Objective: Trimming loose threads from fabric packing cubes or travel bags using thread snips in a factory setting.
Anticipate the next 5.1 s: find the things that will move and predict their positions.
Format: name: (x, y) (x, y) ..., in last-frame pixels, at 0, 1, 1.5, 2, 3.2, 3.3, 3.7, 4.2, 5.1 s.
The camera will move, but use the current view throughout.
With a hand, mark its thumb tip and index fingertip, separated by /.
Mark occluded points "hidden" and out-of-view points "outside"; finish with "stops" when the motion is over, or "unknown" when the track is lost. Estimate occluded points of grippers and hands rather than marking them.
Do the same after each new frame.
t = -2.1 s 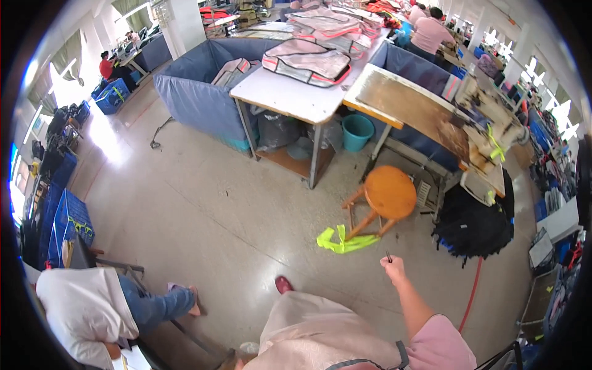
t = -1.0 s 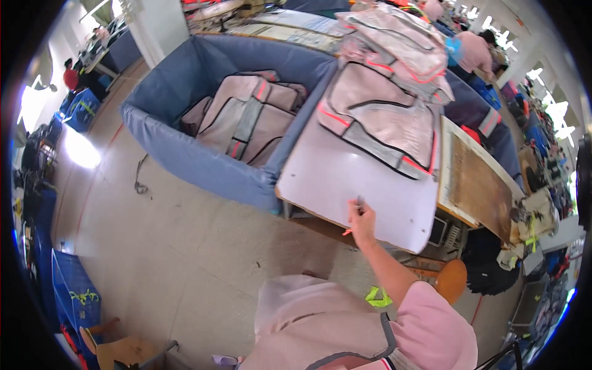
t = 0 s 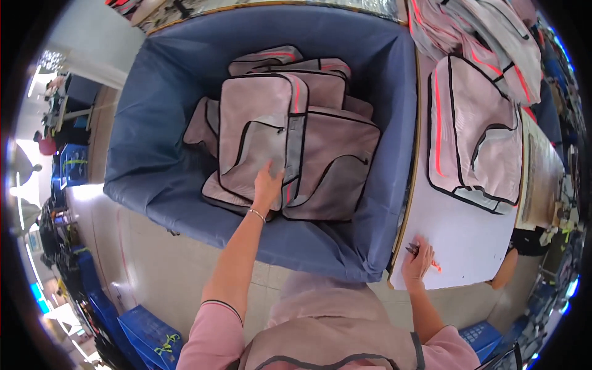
black thread snips: (413, 249) (416, 306) (415, 337) (374, 347) (362, 340) (364, 341) (364, 339) (361, 340) (404, 328)
pink packing cube with black trim: (261, 135) (258, 176) (440, 234) (422, 272) (421, 260) (423, 262) (421, 260) (419, 257) (458, 235)
pink packing cube with black trim: (475, 134) (475, 134) (475, 134) (475, 134) (558, 164) (569, 171) hidden (512, 28) hidden
left hand: (284, 172)/(272, 163) (167, 119)/(183, 109) (360, 182)/(352, 184) (399, 217)/(403, 204) (565, 117)/(545, 107) unknown
right hand: (415, 250)/(418, 237) (385, 228)/(381, 228) (415, 335)/(421, 319) (367, 339)/(368, 337) (363, 332)/(360, 328) (364, 334)/(361, 330) (363, 334)/(359, 329) (356, 332)/(353, 330) (398, 318)/(395, 320)

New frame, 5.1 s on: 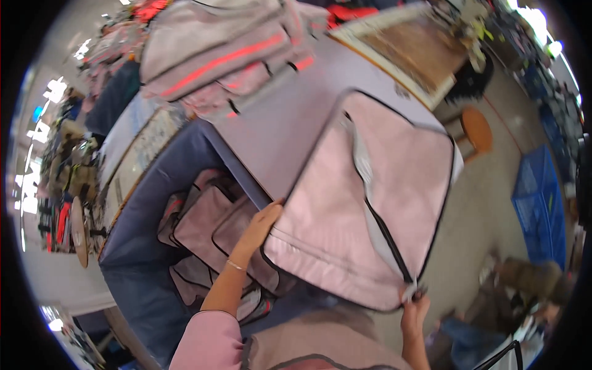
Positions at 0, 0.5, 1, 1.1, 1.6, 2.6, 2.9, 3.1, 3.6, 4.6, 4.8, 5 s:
black thread snips: (419, 293) (419, 279) (405, 297) (378, 295) (329, 274) (321, 249) (248, 205) (217, 216) (207, 208) (330, 273) (329, 289) (298, 253)
pink packing cube with black trim: (363, 203) (341, 216) (339, 226) (335, 231) (335, 215) (259, 207) (225, 185) (215, 187) (202, 195) (268, 205) (283, 210) (293, 207)
left hand: (282, 210)/(281, 201) (271, 258)/(274, 250) (276, 284)/(253, 265) (268, 290)/(245, 275) (274, 276)/(266, 256) (261, 230)/(269, 216) (265, 246)/(237, 231) (241, 234)/(210, 217) (226, 221)/(219, 217) (273, 280)/(252, 217) (288, 267)/(278, 225) (308, 260)/(302, 235)
right hand: (403, 293)/(404, 296) (401, 279)/(402, 276) (393, 289)/(400, 281) (370, 289)/(374, 279) (326, 278)/(325, 274) (335, 292)/(302, 236) (258, 241)/(233, 200) (232, 244)/(209, 205) (226, 228)/(197, 205) (322, 278)/(310, 275) (326, 300)/(309, 285) (292, 275)/(289, 243)

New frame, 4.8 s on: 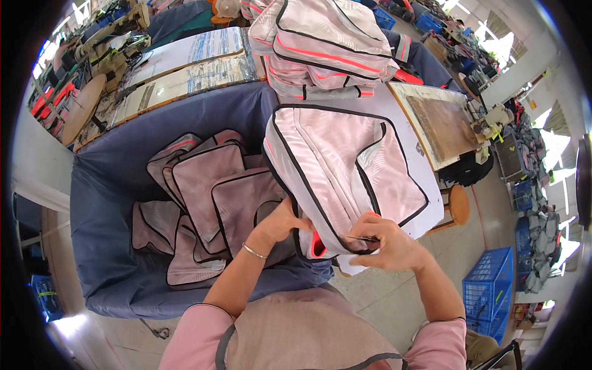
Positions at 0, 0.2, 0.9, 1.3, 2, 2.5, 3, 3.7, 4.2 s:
black thread snips: (366, 240) (349, 207) (377, 250) (355, 243) (311, 281) (365, 236) (357, 239) (368, 246) (359, 235)
pink packing cube with black trim: (344, 174) (349, 177) (354, 199) (374, 202) (362, 215) (371, 210) (375, 208) (372, 209) (367, 214)
left hand: (314, 227)/(316, 192) (330, 228)/(333, 206) (291, 194)/(288, 169) (312, 197)/(313, 190) (310, 240)/(312, 238) (331, 238)/(330, 222) (341, 241)/(338, 222) (337, 245)/(335, 228) (316, 250)/(316, 240)
right hand: (358, 250)/(352, 233) (337, 223)/(342, 199) (379, 247)/(375, 239) (370, 239)/(365, 231) (323, 277)/(320, 266) (362, 242)/(368, 227) (359, 248)/(368, 240) (357, 250)/(364, 241) (351, 236)/(358, 231)

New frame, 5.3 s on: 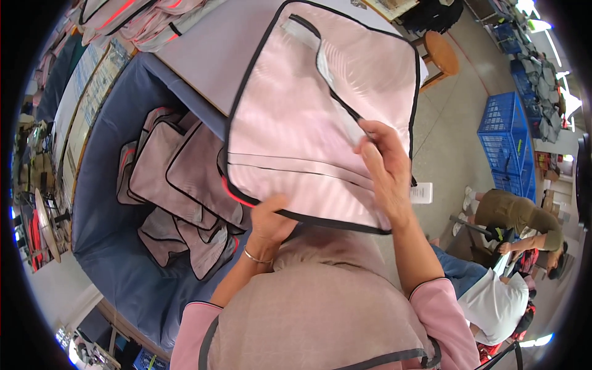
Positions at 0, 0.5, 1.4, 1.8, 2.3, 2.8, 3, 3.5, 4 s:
black thread snips: (366, 135) (349, 155) (356, 159) (388, 156) (396, 139) (354, 161) (353, 158) (347, 156) (364, 152)
pink packing cube with black trim: (324, 120) (333, 99) (336, 103) (331, 105) (322, 100) (327, 99) (328, 99) (327, 102) (321, 100)
left hand: (282, 192)/(303, 182) (290, 152)/(297, 140) (327, 168)/(326, 145) (322, 173)/(322, 149) (315, 188)/(328, 166) (321, 173)/(323, 154) (321, 172)/(321, 151) (316, 170)/(322, 153) (309, 174)/(311, 156)
right hand: (358, 147)/(355, 129) (342, 163)/(344, 148) (366, 173)/(378, 158) (366, 171)/(381, 152) (385, 146)/(394, 128) (358, 171)/(372, 159) (357, 170)/(371, 158) (351, 167)/(366, 155) (347, 163)/(358, 143)

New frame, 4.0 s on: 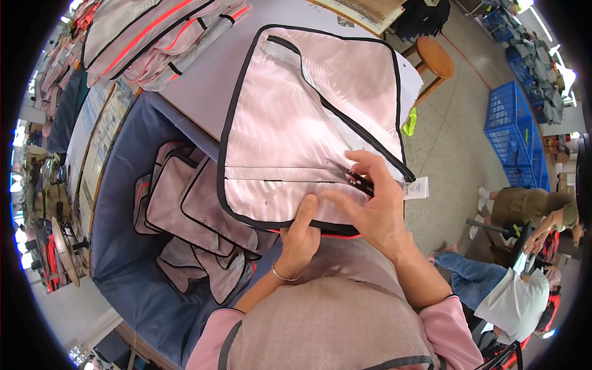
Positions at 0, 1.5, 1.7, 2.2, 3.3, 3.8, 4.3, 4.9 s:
black thread snips: (353, 178) (326, 172) (325, 174) (292, 188) (354, 171) (328, 192) (330, 189) (355, 180)
pink packing cube with black trim: (313, 131) (322, 140) (324, 141) (324, 143) (322, 142) (316, 136) (316, 137) (309, 141)
left hand: (309, 202)/(310, 184) (282, 200)/(283, 194) (282, 196)/(282, 192) (275, 186)/(272, 183) (294, 203)/(296, 197) (303, 201)/(303, 184) (307, 202)/(307, 183) (288, 197)/(301, 186)
right hand: (339, 190)/(346, 171) (317, 176)/(325, 185) (315, 179)/(322, 185) (296, 196)/(304, 186) (345, 172)/(349, 166) (329, 201)/(340, 188) (333, 196)/(343, 184) (339, 180)/(347, 176)

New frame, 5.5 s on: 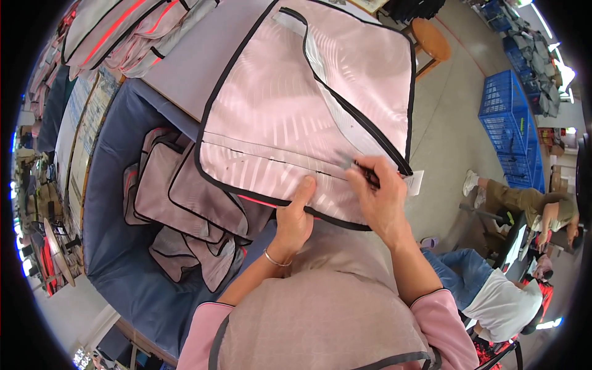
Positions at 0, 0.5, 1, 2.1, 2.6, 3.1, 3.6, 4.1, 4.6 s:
black thread snips: (359, 169) (349, 175) (350, 174) (350, 173) (370, 163) (374, 167) (369, 183) stops
pink packing cube with black trim: (309, 115) (309, 113) (309, 112) (311, 114) (311, 113) (314, 112) (317, 111) (319, 114) (317, 100)
left hand: (307, 179)/(312, 169) (318, 179)/(322, 166) (320, 180)/(322, 166) (326, 181)/(321, 166) (297, 174)/(300, 164) (330, 183)/(331, 175) (335, 180)/(334, 169) (336, 182)/(334, 172) (323, 184)/(324, 177)
right hand: (352, 171)/(360, 163) (352, 186)/(363, 174) (354, 184)/(365, 174) (354, 181)/(366, 173) (362, 161)/(365, 163) (370, 170)/(370, 167) (369, 193)/(381, 184) (370, 193)/(382, 184) (367, 188)/(378, 185)

